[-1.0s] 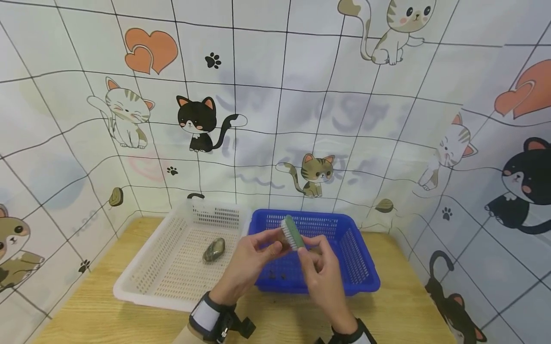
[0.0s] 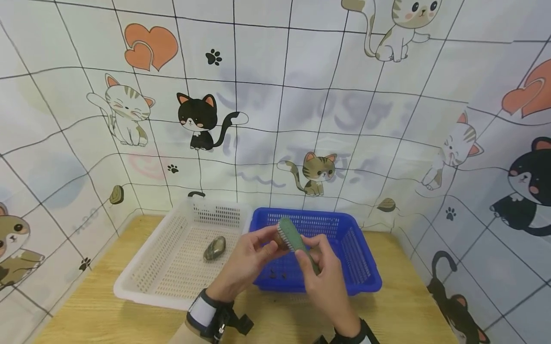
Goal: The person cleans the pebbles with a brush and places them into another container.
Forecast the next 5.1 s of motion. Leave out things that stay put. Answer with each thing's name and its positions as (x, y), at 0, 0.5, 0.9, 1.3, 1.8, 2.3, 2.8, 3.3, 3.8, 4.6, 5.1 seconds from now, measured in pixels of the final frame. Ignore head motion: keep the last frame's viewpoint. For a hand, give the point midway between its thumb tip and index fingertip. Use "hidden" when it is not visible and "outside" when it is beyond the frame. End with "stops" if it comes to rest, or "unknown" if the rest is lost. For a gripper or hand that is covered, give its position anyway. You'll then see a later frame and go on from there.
green scrub brush: (297, 244) (292, 245) (300, 242) (297, 241) (296, 246) (304, 241) (300, 243) (320, 230) stops
reddish-brown pebble: (281, 240) (275, 239) (279, 235) (284, 244) (278, 236) (285, 243) (284, 245) (279, 233) (276, 233) (249, 236) (220, 232)
left hand: (286, 234) (283, 233) (283, 230) (291, 239) (284, 232) (288, 236) (290, 238) (283, 230) (280, 229) (255, 236) (229, 232)
right hand: (301, 248) (298, 250) (305, 247) (302, 248) (300, 250) (307, 247) (304, 249) (325, 238) stops

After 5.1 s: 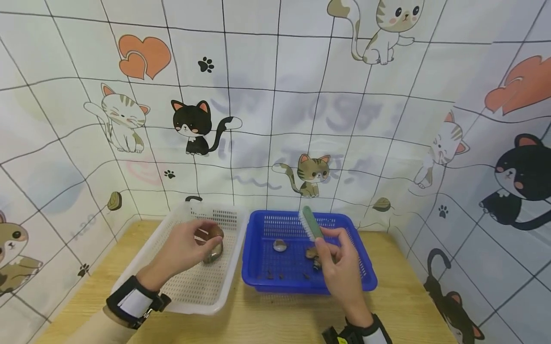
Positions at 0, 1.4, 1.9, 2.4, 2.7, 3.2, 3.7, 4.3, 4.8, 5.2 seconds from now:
green scrub brush: (313, 229) (318, 227) (323, 226) (327, 227) (326, 230) (327, 230) (325, 230) (327, 228) (324, 227) (305, 236)
reddish-brown pebble: (215, 234) (227, 246) stops
pale grey pebble: (280, 246) (280, 246) (280, 246) (280, 246) hidden hidden hidden (297, 234) (296, 228) (286, 236)
left hand: (225, 234) (229, 238) (270, 225) (286, 242) (287, 245) (289, 244) (288, 243) (302, 237) (299, 229) (291, 237)
right hand: (322, 236) (325, 234) (330, 232) (333, 232) (332, 234) (333, 234) (332, 233) (335, 232) (332, 233) (312, 241)

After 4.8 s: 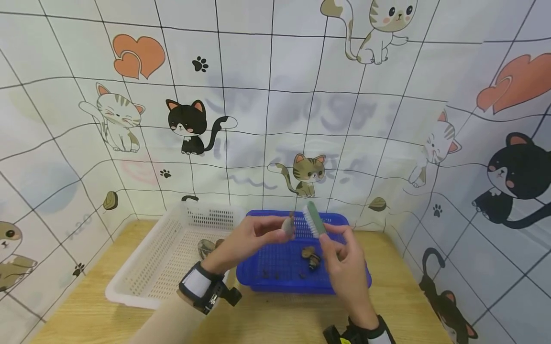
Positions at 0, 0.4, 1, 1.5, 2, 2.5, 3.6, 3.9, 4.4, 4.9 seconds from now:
green scrub brush: (318, 226) (298, 234) (287, 243) (291, 240) (293, 238) (290, 236) (290, 237) (285, 242) stops
pale grey pebble: (288, 226) (279, 235) (269, 234) (269, 229) (274, 229) (271, 227) (271, 230) (268, 231) (264, 232) (263, 230)
left hand: (292, 228) (284, 236) (278, 233) (274, 227) (279, 227) (276, 226) (276, 229) stops
right hand: (325, 232) (305, 240) (292, 247) (294, 243) (295, 241) (294, 240) (293, 242) (289, 245) (286, 248) (288, 250)

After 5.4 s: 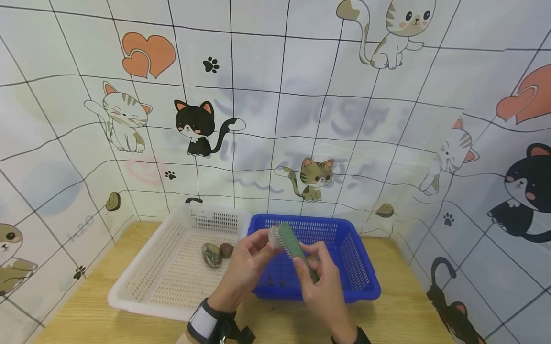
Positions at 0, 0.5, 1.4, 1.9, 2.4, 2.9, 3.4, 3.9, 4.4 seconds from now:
green scrub brush: (296, 249) (300, 246) (293, 253) (299, 251) (306, 246) (299, 249) (304, 246) (307, 245) (302, 249)
right hand: (300, 256) (303, 252) (297, 257) (304, 255) (312, 250) (305, 254) (311, 251) (315, 249) (307, 255)

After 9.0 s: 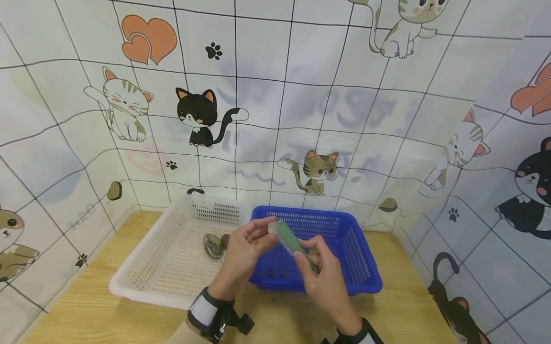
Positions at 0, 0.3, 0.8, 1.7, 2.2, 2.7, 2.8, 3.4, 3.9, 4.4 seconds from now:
green scrub brush: (294, 246) (299, 240) (297, 243) (303, 242) (309, 236) (300, 239) stops
pale grey pebble: (274, 229) (278, 234) (281, 235) (280, 227) (283, 230) (284, 234) (287, 235) (286, 234) (288, 237) (287, 240)
left hand: (280, 228) (283, 231) (285, 231) (284, 224) (286, 226) (288, 228) (289, 229) (290, 229) (292, 232) (292, 235)
right hand: (299, 248) (301, 243) (302, 246) (307, 244) (313, 241) (306, 243) stops

